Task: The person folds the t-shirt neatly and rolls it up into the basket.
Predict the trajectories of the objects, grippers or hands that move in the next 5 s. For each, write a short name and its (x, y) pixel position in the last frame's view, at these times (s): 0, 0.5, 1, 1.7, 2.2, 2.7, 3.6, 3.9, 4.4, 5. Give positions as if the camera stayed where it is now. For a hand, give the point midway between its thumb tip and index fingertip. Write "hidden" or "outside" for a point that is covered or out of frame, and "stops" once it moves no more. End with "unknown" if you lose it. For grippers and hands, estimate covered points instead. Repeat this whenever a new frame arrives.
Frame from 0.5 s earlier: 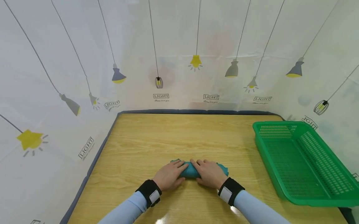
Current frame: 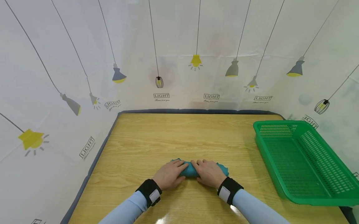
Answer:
rolled teal t-shirt: (194, 169) (197, 165) (214, 145) (265, 114) (286, 128) (284, 142) (276, 159) (276, 160) (273, 158) (265, 152)
green plastic basket: (301, 162) (301, 162) (301, 162) (301, 162) (301, 162) (301, 162) (301, 162) (301, 162) (303, 157) (293, 150)
left hand: (187, 168) (189, 161) (191, 149) (197, 145) (198, 148) (197, 150) (196, 152) stops
right hand: (193, 167) (199, 163) (213, 145) (265, 118) (284, 135) (284, 150) (270, 150) (268, 155) (265, 153) (258, 147)

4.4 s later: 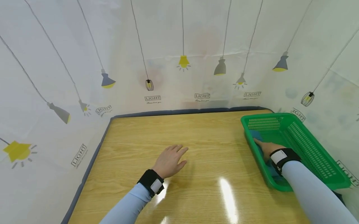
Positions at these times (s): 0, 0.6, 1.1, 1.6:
rolled teal t-shirt: (264, 153) (255, 147) (255, 147) (259, 149)
green plastic basket: (291, 150) (282, 144) stops
right hand: (256, 149) (249, 143) (249, 142) unknown

